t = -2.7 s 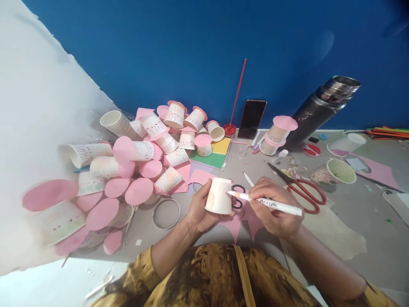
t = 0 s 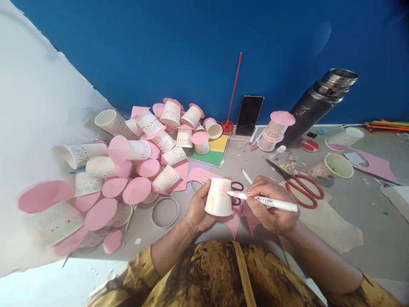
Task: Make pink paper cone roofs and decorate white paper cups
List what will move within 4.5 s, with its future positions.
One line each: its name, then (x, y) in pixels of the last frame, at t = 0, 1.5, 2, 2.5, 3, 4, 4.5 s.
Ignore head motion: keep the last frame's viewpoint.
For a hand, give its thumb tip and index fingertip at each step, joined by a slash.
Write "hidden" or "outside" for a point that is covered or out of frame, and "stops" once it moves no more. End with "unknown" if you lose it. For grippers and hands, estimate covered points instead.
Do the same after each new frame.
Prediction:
white paper cup: (219, 197) (228, 183) (233, 181) (234, 183) (239, 193) (222, 173) (222, 173)
white acrylic marker with peach tip: (264, 200) (266, 179) (265, 171) (263, 171) (265, 177) (262, 192) (261, 192)
left hand: (212, 178)/(230, 181) (218, 191)/(217, 166) (223, 195)/(224, 170) (215, 186)/(218, 170) (236, 205)/(237, 188) (217, 181)/(227, 181) (216, 181)/(227, 181)
right hand: (249, 197)/(247, 200) (248, 180)/(251, 176) (253, 173)/(255, 169) (251, 174)/(255, 170) (255, 180)/(253, 176) (249, 190)/(247, 188) (249, 189)/(245, 189)

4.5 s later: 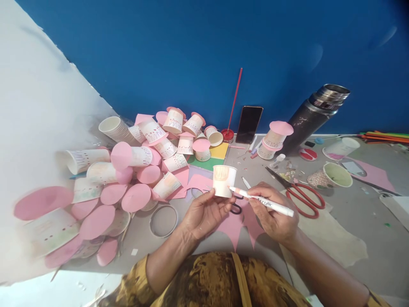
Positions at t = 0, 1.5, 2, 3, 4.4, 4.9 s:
white acrylic marker with peach tip: (263, 200) (268, 201) (267, 200) (267, 203) (268, 209) (274, 204)
right hand: (251, 198)/(247, 197) (254, 198)/(252, 197) (255, 196)/(251, 195) (256, 199)/(251, 199) (254, 204)/(251, 205) (260, 202)/(257, 201)

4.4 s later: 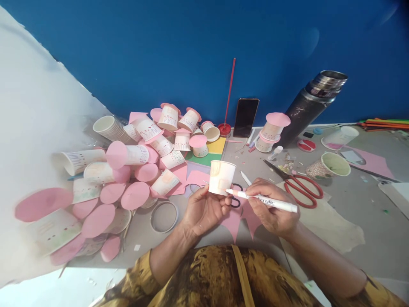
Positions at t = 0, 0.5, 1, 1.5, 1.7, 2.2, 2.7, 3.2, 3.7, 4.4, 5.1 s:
white paper cup: (221, 178) (221, 178) (224, 180) (223, 179) (222, 179) (223, 179) (223, 179) (223, 178) (230, 184) (221, 177) (204, 172)
white acrylic marker with peach tip: (263, 200) (269, 195) (264, 200) (268, 197) (270, 197) (265, 198) (263, 200) (260, 200) (262, 172) (257, 179) (254, 173)
left hand: (211, 185)/(227, 185) (212, 184)/(230, 186) (215, 187)/(230, 188) (213, 185)/(230, 188) (213, 184)/(230, 187) (215, 186)/(230, 188) (215, 185)/(230, 187) (214, 185)/(226, 187) (217, 184)/(229, 190) (231, 199)/(224, 178) (201, 176)/(209, 172)
right hand: (250, 197)/(246, 198) (256, 194)/(253, 193) (250, 197)/(247, 198) (255, 193)/(252, 195) (257, 194)/(254, 194) (252, 195)/(249, 194) (250, 196)/(247, 197) (249, 197)/(245, 199) (252, 178)/(251, 167) (236, 187)/(241, 176) (246, 176)/(243, 170)

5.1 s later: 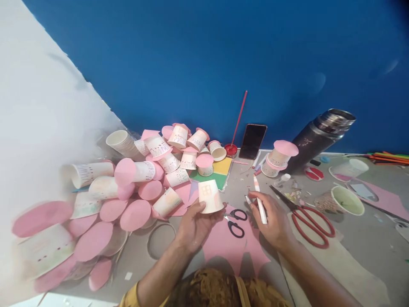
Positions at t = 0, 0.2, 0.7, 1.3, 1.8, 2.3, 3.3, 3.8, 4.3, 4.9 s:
white paper cup: (210, 196) (210, 198) (210, 198) (211, 198) (213, 198) (220, 200) (221, 209) (221, 210) (225, 213) (228, 214)
white marker with purple end: (249, 201) (249, 201) (249, 201) (254, 211) (263, 202) (276, 204) (266, 220) (269, 218) (276, 218) (274, 232)
left hand: (206, 202)/(214, 196) (206, 201)/(215, 196) (205, 200)/(213, 197) (205, 200)/(216, 199) (205, 200)/(221, 202) (209, 198)/(228, 205) (215, 211)/(227, 206) (213, 208)/(213, 189) (222, 232)/(222, 197) (225, 236)/(223, 192)
right hand: (253, 205)/(250, 198) (263, 207)/(252, 190) (273, 207)/(259, 199) (256, 211)/(252, 202) (262, 205)/(255, 202) (273, 201)/(266, 198) (262, 219)/(258, 219) (264, 217)/(260, 215) (272, 216)/(266, 215) (264, 230)/(258, 228)

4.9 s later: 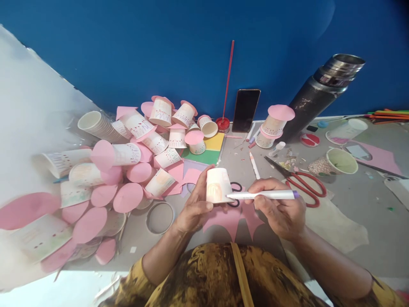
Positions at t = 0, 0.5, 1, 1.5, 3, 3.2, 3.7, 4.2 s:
white marker with purple end: (263, 195) (263, 194) (265, 193) (263, 190) (265, 190) (263, 191) (266, 187) (271, 185)
left hand: (215, 206)/(214, 166) (214, 207)/(215, 166) (208, 205)/(217, 168) (204, 202)/(222, 180) (222, 207)/(219, 172) (221, 208)/(220, 174) (221, 209)/(217, 174) (217, 208)/(215, 172)
right hand: (254, 196)/(249, 195) (256, 192)/(249, 195) (259, 189)/(252, 193) (258, 187)/(252, 191) (255, 190)/(251, 190) (254, 193)/(250, 194) (259, 187)/(254, 191) (265, 182)/(258, 187)

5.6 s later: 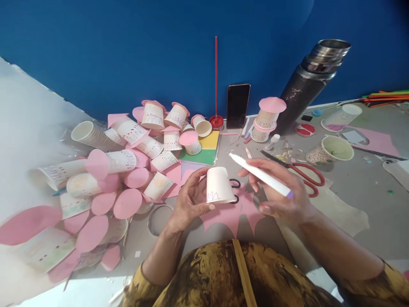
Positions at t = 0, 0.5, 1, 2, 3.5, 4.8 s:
white paper cup: (219, 185) (220, 186) (221, 186) (216, 186) (221, 188) (225, 191)
white marker with purple end: (262, 176) (259, 193) (263, 188) (267, 180) (264, 191) (238, 176)
left hand: (217, 209)/(210, 171) (219, 211)/(211, 172) (219, 209)/(212, 172) (213, 207)/(208, 172) (219, 208)/(210, 174) (225, 215)/(214, 175)
right hand: (255, 203)/(246, 167) (250, 199)/(240, 193) (253, 192)/(244, 190) (258, 183)/(249, 188) (255, 194)/(244, 193) (230, 216)/(226, 171)

